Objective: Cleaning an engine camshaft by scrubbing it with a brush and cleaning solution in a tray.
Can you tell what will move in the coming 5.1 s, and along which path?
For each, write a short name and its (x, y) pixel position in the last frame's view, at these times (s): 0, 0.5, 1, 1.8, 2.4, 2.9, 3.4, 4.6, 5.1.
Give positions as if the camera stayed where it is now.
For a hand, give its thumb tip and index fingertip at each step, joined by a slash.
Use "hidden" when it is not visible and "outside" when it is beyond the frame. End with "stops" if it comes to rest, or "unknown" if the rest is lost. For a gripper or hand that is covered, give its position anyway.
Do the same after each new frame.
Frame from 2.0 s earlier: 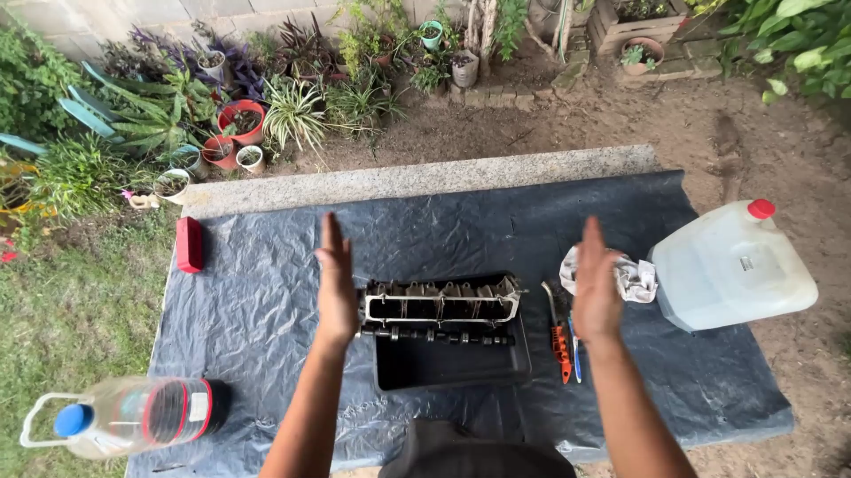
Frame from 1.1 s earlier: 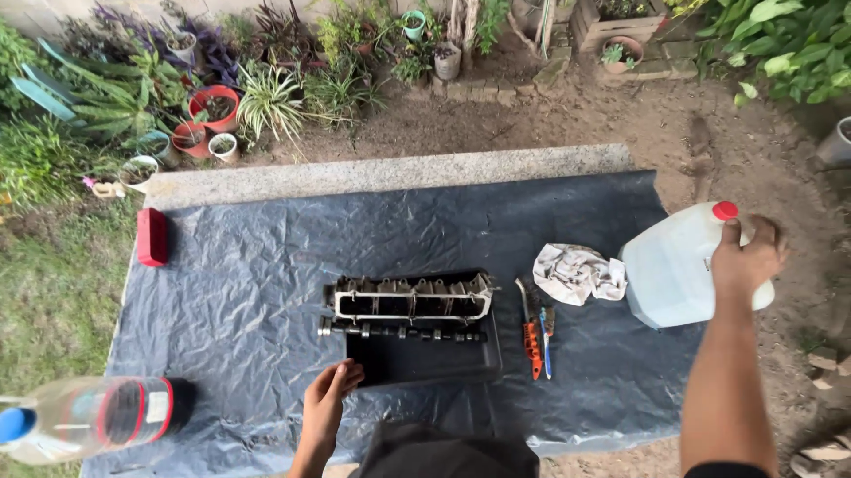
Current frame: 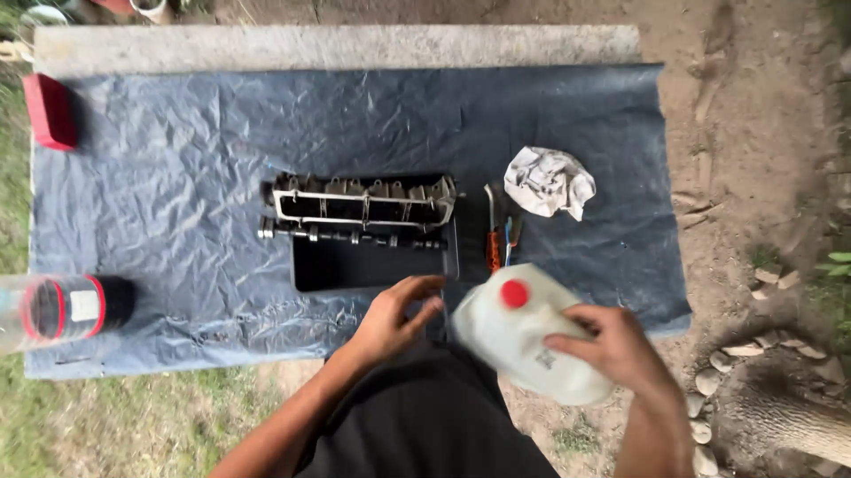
white plastic jug: (529, 337) (476, 338) (477, 342) (475, 349) (481, 349) (481, 350) (475, 351) (369, 363) (301, 364)
red jug cap: (513, 293) (433, 346) (443, 344) (441, 342) (443, 348) (448, 362) hidden (278, 339) hidden
left hand: (440, 304)/(444, 283) (440, 365)/(445, 336) (454, 355)/(448, 331) (455, 362)/(456, 344) (442, 389)/(462, 355) (455, 364)/(443, 352) (467, 337)/(423, 344) (259, 321)/(294, 330) (243, 350)/(277, 349)
right hand: (548, 348)/(551, 323) (479, 372)/(482, 347) (480, 372)/(485, 347) (476, 375)/(485, 358) (477, 380)/(483, 351) (476, 380)/(483, 348) (471, 378)/(483, 341) (413, 390)/(418, 338) (349, 339)/(356, 318)

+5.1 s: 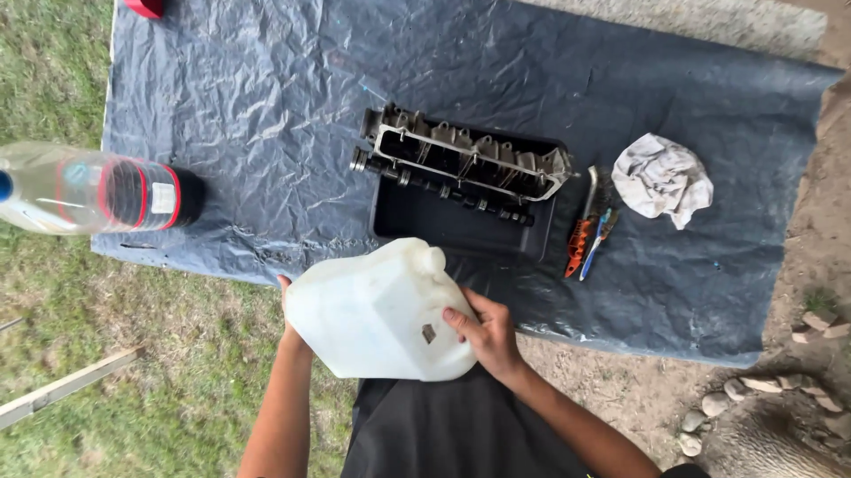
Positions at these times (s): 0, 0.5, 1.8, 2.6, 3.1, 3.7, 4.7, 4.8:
left hand: (310, 280)/(342, 287) (291, 281)/(328, 285) (250, 288)/(303, 286) (243, 289)/(294, 291) (243, 286)/(291, 293) (242, 284)/(286, 297) (244, 281)/(280, 304) (242, 280)/(279, 304)
right hand: (447, 312)/(451, 289) (446, 277)/(450, 265) (443, 268)/(443, 264) (444, 266)/(440, 266) (445, 262)/(439, 267) (441, 257)/(434, 278) stops

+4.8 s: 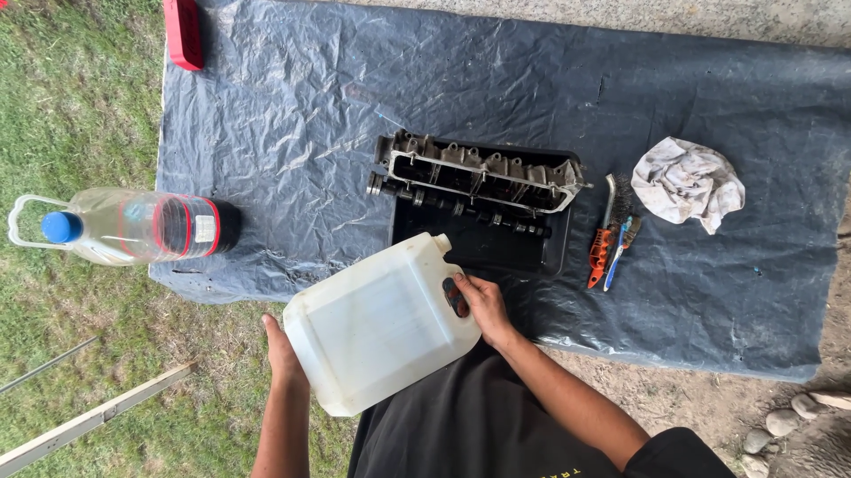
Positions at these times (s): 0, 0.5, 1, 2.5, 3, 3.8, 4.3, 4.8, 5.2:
white plastic jug: (382, 327) (382, 326) (380, 327) (355, 300) (365, 296) (429, 292) (448, 284) (435, 275) (409, 280)
left hand: (266, 300)/(302, 320) (267, 300)/(300, 323) (268, 302)/(302, 324) (236, 289)/(278, 300) (246, 278)/(288, 294) (324, 257)/(345, 286) (342, 246)/(364, 273) (333, 245)/(357, 270) (307, 249)/(333, 282)
right hand: (455, 271)/(450, 294) (455, 273)/(451, 293) (455, 272)/(451, 293) (422, 236)/(422, 258) (433, 237)/(432, 260) (508, 255)/(497, 276) (529, 246)/(518, 267) (511, 233)/(504, 250) (478, 225)/(474, 246)

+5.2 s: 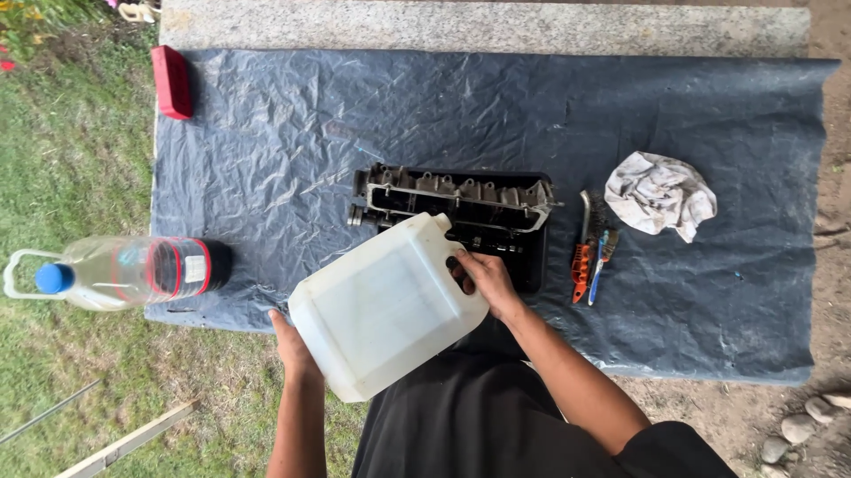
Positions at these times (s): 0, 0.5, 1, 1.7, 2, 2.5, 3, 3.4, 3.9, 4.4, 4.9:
white plastic jug: (387, 308) (353, 311) (354, 315) (431, 334) (510, 350) (632, 399) (647, 418) (699, 402) (725, 390) (713, 375) (709, 368)
red jug cap: hidden hidden hidden hidden (365, 304) (473, 323) (608, 347) (744, 371) hidden hidden hidden
left hand: (281, 286)/(313, 314) (230, 305)/(273, 322) (239, 328)/(275, 331) (329, 296)/(350, 300) (366, 305)/(380, 286) (600, 409)/(621, 381) (686, 389)/(649, 368) (723, 408)/(804, 384) (711, 388)/(836, 363) (777, 366)/(775, 331) (770, 326)/(773, 309)
right hand: (454, 250)/(452, 271) (414, 244)/(413, 259) (414, 250)/(414, 265) (469, 363)/(478, 322) (542, 403)/(559, 353) (624, 438)/(647, 394) (660, 444)/(686, 411) (726, 428)/(764, 407) (772, 417)/(821, 396) (753, 398)/(795, 375) (751, 384)/(790, 362)

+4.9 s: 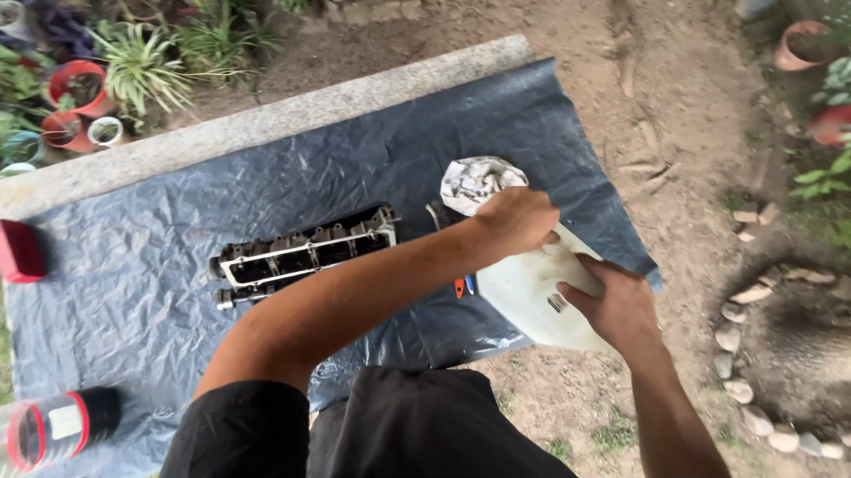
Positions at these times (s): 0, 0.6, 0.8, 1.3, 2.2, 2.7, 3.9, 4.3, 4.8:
white plastic jug: (545, 292) (562, 266) (572, 240) (574, 235) (578, 227) stops
red jug cap: hidden (577, 201) (594, 178) hidden hidden hidden hidden hidden hidden
dark metal camshaft: (253, 293) (253, 293) (253, 293) (253, 293) (262, 274) (260, 289) (251, 293) (259, 297) (259, 301)
blue toothbrush: (469, 284) (469, 284) (469, 284) (469, 284) (454, 260) (347, 313) (311, 298) (314, 297) (320, 303)
left hand: (545, 235)/(540, 222) (454, 232)/(468, 197) (371, 275)/(359, 268) (232, 331)/(240, 336) (226, 292)/(230, 303) (228, 324)/(239, 341) (229, 314)/(238, 325) (229, 328)/(235, 338) (235, 328)/(244, 345)
right hand: (555, 284)/(575, 256) (583, 251)/(606, 231) (599, 227)/(614, 220) unknown

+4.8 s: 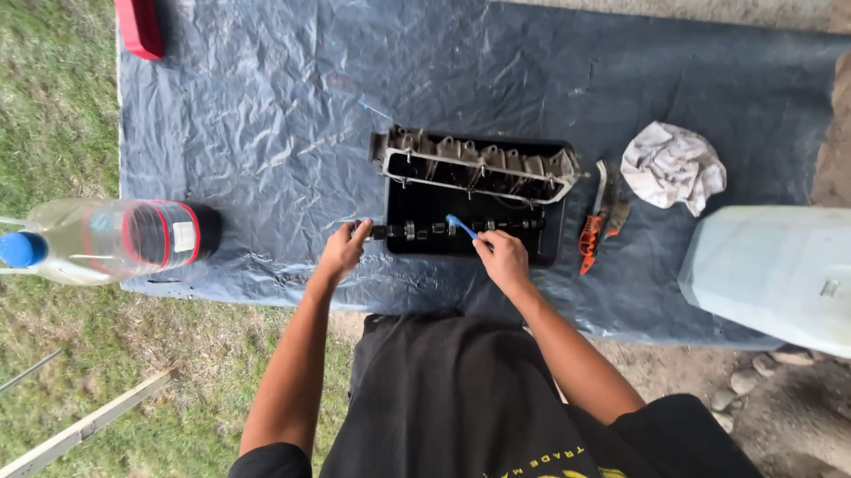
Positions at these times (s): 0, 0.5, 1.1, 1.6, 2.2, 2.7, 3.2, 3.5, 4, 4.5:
blue toothbrush: (468, 231) (470, 230) (477, 237) (477, 237) (487, 229) (486, 233) (487, 232) (477, 237) (485, 231) (475, 243)
left hand: (371, 217)/(365, 231) (362, 208)/(363, 233) (363, 220)/(362, 240) (360, 217)/(368, 242) (364, 212)/(361, 231) (364, 216)/(363, 214) (363, 202)/(366, 219) (366, 202)/(368, 226) (369, 206)/(368, 225) (377, 234)/(368, 208)

